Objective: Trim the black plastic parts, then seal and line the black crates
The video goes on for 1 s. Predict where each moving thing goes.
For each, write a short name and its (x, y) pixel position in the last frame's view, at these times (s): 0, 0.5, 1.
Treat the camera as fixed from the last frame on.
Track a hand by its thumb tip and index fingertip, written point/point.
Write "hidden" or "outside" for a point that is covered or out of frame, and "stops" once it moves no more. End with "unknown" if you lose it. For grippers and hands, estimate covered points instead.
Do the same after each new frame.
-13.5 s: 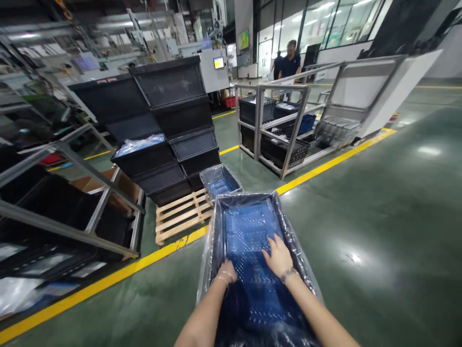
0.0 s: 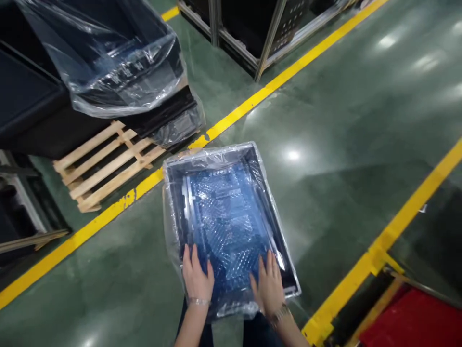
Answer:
clear plastic tray: (225, 229) (223, 217) (223, 222)
left hand: (203, 258)/(194, 245) (212, 236)/(202, 225) (206, 211)/(201, 198)
right hand: (254, 275)/(259, 258) (241, 227)/(243, 215) (241, 222)/(246, 206)

